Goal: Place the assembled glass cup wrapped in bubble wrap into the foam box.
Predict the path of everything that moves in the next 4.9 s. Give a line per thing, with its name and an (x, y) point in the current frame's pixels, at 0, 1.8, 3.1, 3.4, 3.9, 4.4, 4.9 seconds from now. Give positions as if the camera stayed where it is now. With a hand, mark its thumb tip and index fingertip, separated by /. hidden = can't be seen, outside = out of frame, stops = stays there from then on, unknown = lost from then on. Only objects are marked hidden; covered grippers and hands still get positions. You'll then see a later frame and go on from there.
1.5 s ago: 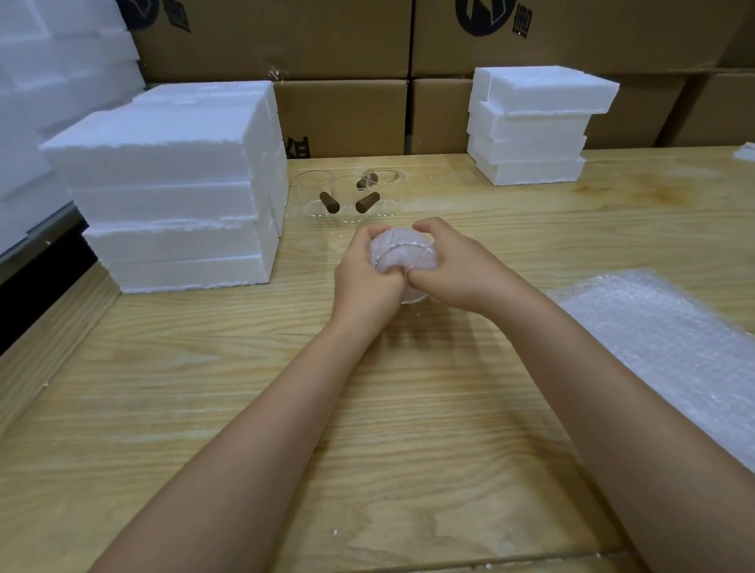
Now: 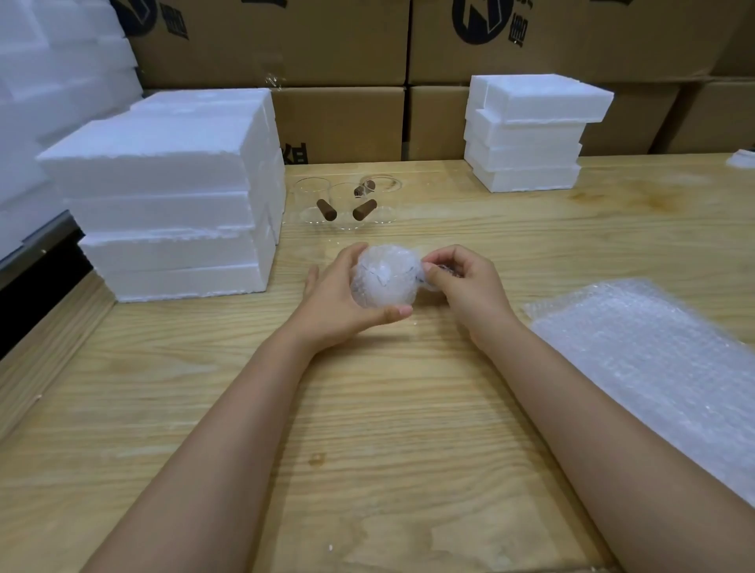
bubble-wrapped glass cup: (390, 276) (390, 277) (390, 277) (390, 277) (390, 277) (387, 267) (384, 258)
white foam box half: (543, 98) (543, 100) (431, 267) (420, 347) (400, 352) stops
white foam box half: (528, 131) (535, 144) hidden (468, 259) stops
left hand: (413, 310)/(374, 247) (466, 107)/(478, 115) (317, 191)/(314, 234) (327, 310)/(303, 328) (324, 257)/(321, 254) (324, 245)/(364, 249) (330, 267)/(341, 234)
right hand: (423, 264)/(422, 264) (639, 97)/(615, 98) (551, 224)/(555, 262) (494, 293)/(532, 321) (481, 239)/(489, 272) (434, 265)/(437, 272) (441, 264)/(450, 252)

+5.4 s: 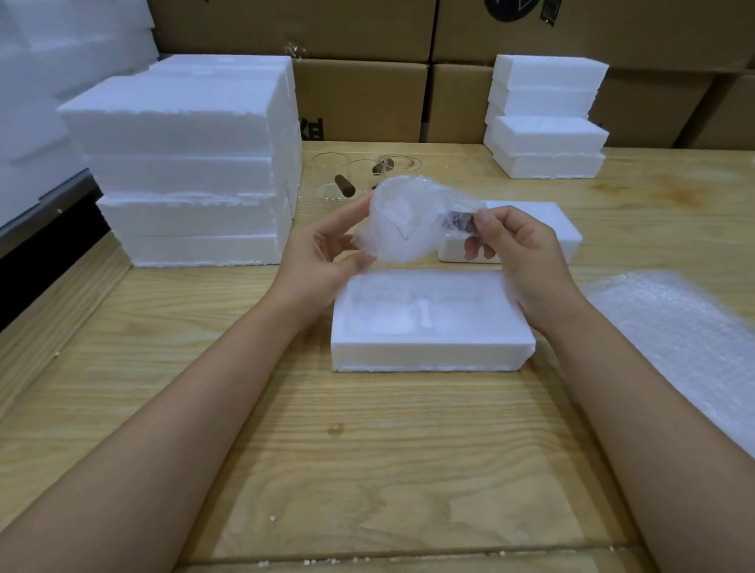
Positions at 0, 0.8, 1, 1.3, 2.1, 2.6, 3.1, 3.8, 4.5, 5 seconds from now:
bubble-wrapped glass cup: (413, 219) (406, 234) (406, 234) (411, 228) (395, 289) (397, 291) (410, 280) (410, 280) hidden hidden
white foam box half: (517, 228) (517, 228) (517, 228) (517, 228) (517, 228) (517, 228) (500, 225) (410, 161) (459, 240) (438, 257)
left hand: (372, 262)/(381, 195) (358, 206)/(362, 247) (358, 206)/(368, 242) (372, 230)/(365, 199) (349, 306)/(371, 258) (360, 293)/(359, 268) (389, 285)/(375, 259) (326, 213)/(344, 213) (352, 246)/(348, 209) (347, 249)/(350, 207)
right hand: (476, 213)/(472, 230) (477, 201)/(492, 263) (474, 203)/(488, 263) (475, 207)/(459, 260) (440, 288)/(454, 304) (444, 277)/(447, 285) (471, 230)/(457, 224) (459, 219)/(471, 189) (546, 228)/(524, 177) (509, 243)/(512, 193)

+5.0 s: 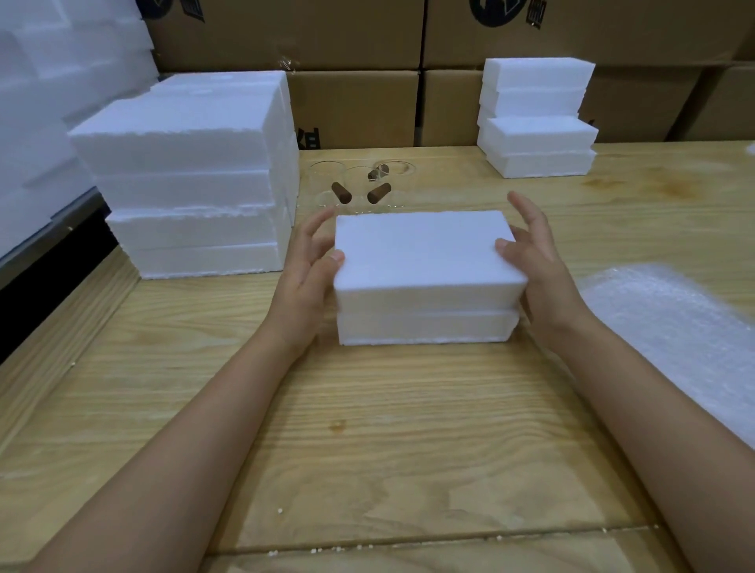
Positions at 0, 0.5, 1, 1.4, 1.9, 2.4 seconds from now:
white foam box half: (427, 325) (420, 319) (423, 316) (423, 293) (380, 331) (203, 350)
white foam box half: (427, 259) (423, 260) (423, 255) (424, 242) (378, 266) (189, 288)
left hand: (343, 254)/(345, 214) (350, 261)/(351, 229) (356, 334)/(347, 223) (360, 290)/(351, 230) (311, 343)/(307, 231) (154, 365)/(125, 245)
right hand: (498, 242)/(499, 195) (500, 263)/(495, 208) (471, 333)/(479, 231) (489, 299)/(477, 222) (439, 340)/(447, 235) (272, 343)/(275, 248)

